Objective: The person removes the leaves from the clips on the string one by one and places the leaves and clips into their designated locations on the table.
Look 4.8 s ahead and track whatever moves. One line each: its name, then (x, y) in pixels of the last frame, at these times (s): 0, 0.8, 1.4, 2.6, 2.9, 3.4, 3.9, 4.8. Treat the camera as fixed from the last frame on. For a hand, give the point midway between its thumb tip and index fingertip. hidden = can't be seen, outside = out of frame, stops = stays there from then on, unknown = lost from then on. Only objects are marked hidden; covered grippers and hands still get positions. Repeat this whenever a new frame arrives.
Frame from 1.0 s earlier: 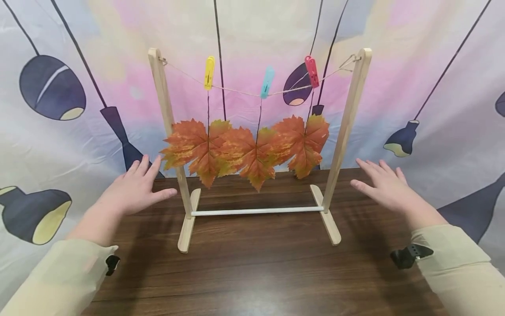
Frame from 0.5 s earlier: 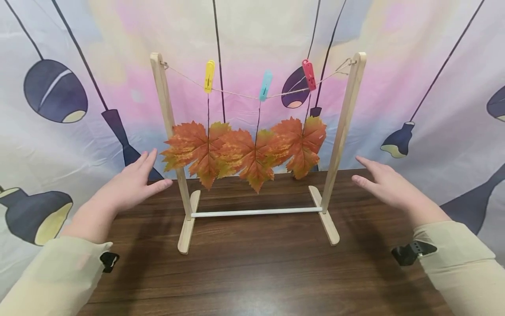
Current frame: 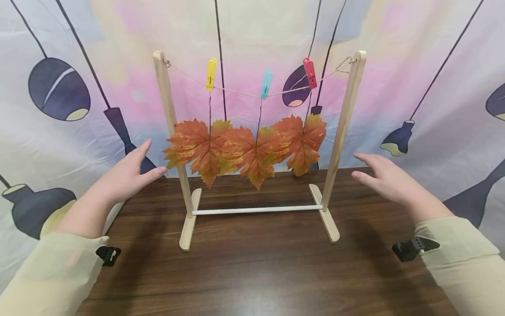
left hand: (151, 154) (154, 148) (161, 143) (190, 123) (198, 118) (213, 109) (231, 102) (255, 89)
right hand: (348, 164) (347, 162) (344, 159) (337, 153) (334, 152) (330, 149) (326, 149) (321, 145)

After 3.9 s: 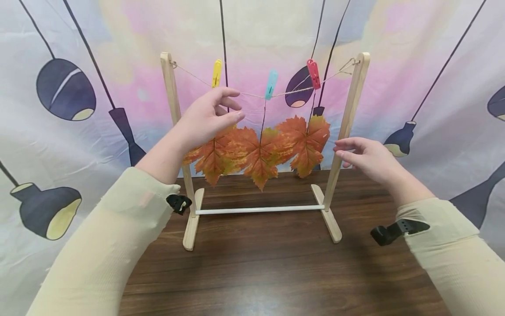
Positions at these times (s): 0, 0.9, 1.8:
left hand: (236, 102) (261, 89) (281, 85)
right hand: (329, 149) (325, 145) (321, 138)

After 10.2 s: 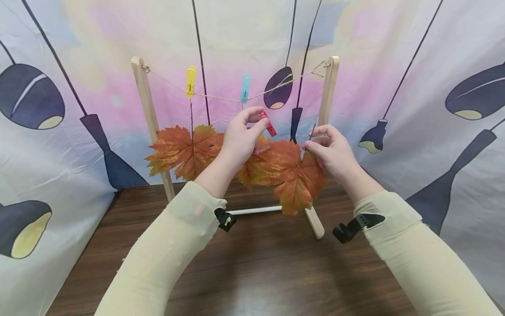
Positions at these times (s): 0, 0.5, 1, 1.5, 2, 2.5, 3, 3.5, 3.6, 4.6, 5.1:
red clothespin: (268, 124) (263, 135) (255, 142) (246, 151) (237, 166) (229, 180) (213, 191) (204, 199) (201, 200) (179, 214) (169, 219)
orange maple leaf: (297, 176) (299, 179) (306, 186) (310, 196) (315, 210) (320, 224) (324, 231) (330, 236) (330, 236) (336, 237) (336, 239)
left hand: (261, 114) (256, 127) (247, 135) (238, 145) (228, 160) (220, 175) (204, 188) (194, 195) (191, 196) (169, 210) (158, 214)
right hand: (302, 139) (309, 145) (314, 151) (319, 159) (326, 176) (330, 191) (334, 200) (341, 206) (341, 206) (349, 211) (353, 212)

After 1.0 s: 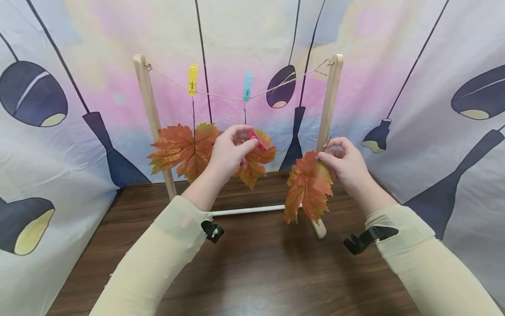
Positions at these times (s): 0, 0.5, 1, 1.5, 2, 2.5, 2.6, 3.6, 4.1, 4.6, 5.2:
red clothespin: (257, 141) (248, 150) (239, 165) (230, 179) (215, 190) (205, 198) (202, 199) (181, 212) (171, 217) (161, 223) (155, 231)
orange maple leaf: (309, 186) (312, 195) (317, 209) (322, 224) (325, 231) (331, 236) (332, 236) (338, 237) (338, 239) (338, 241) (338, 243)
left hand: (249, 133) (239, 144) (230, 159) (221, 174) (206, 186) (196, 194) (193, 195) (170, 208) (160, 212) (151, 219) (143, 226)
right hand: (317, 151) (321, 159) (329, 175) (332, 191) (337, 200) (343, 206) (343, 206) (351, 211) (355, 212) (358, 216) (363, 218)

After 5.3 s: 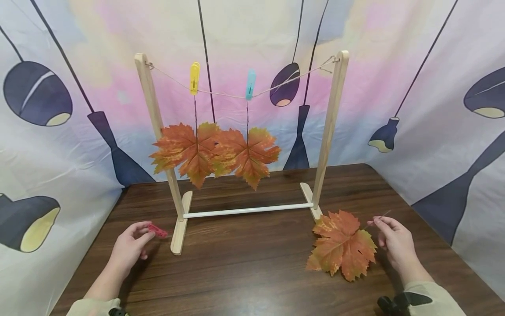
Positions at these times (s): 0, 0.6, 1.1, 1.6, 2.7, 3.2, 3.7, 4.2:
red clothespin: (157, 231) (156, 236) (157, 238) (158, 240) stops
left hand: (146, 226) (144, 233) (145, 238) (144, 243) (145, 247) (141, 239) (138, 235) (140, 227)
right hand: (369, 221) (369, 223) (370, 225) (371, 227) (373, 232) (374, 232) (372, 229) (370, 222)

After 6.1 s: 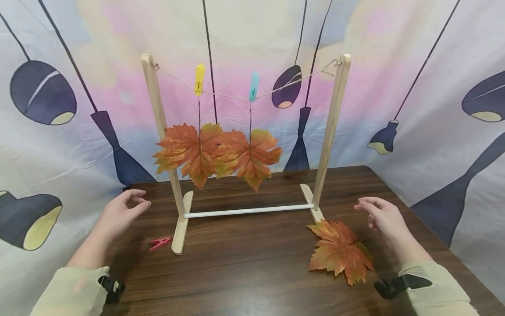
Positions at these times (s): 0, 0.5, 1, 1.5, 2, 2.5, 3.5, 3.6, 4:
left hand: (139, 197) (142, 187) (149, 179) (154, 170) (161, 165) (163, 162) (186, 152) (187, 150) (193, 140)
right hand: (353, 203) (346, 194) (330, 183) (329, 179) (326, 174) (325, 173) (311, 167) (309, 166) (301, 165)

